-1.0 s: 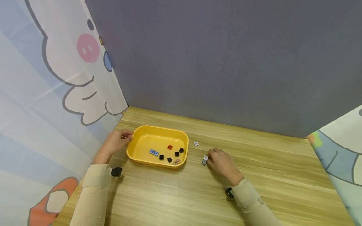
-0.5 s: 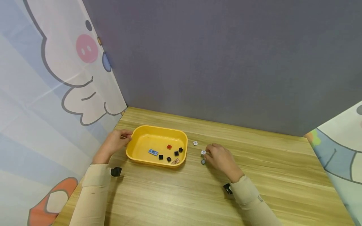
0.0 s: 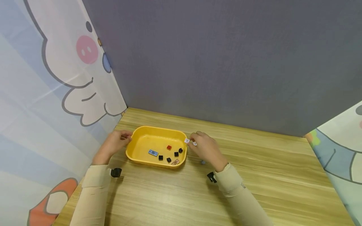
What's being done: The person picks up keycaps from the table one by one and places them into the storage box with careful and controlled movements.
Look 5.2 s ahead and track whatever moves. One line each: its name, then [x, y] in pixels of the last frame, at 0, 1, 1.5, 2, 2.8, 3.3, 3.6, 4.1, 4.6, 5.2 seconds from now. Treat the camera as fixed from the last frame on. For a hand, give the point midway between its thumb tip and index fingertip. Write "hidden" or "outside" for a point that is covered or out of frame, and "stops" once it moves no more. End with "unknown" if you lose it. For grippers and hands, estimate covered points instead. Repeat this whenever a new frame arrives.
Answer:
white keycap: [187, 141] [177, 142] stops
white keycap: [195, 144] [195, 144] [195, 144] [195, 144] [195, 143] [195, 144] [195, 142] [188, 137] [167, 134] [165, 146]
right hand: [188, 145] [181, 138] [195, 139] [198, 143] [195, 145] [196, 146] [196, 144] [188, 140] [167, 137] [166, 138]

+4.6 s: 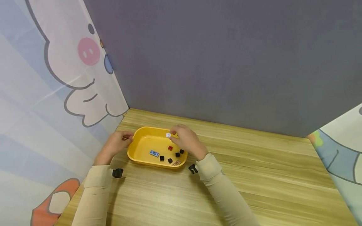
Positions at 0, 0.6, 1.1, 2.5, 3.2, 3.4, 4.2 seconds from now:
white keycap: [168, 135] [166, 147] stops
gray keycap: [204, 163] [204, 163] [204, 163] [203, 164] [196, 152] [188, 146] [161, 137]
right hand: [168, 137] [167, 138] [188, 146] [205, 167] [196, 155] [188, 149] [159, 139]

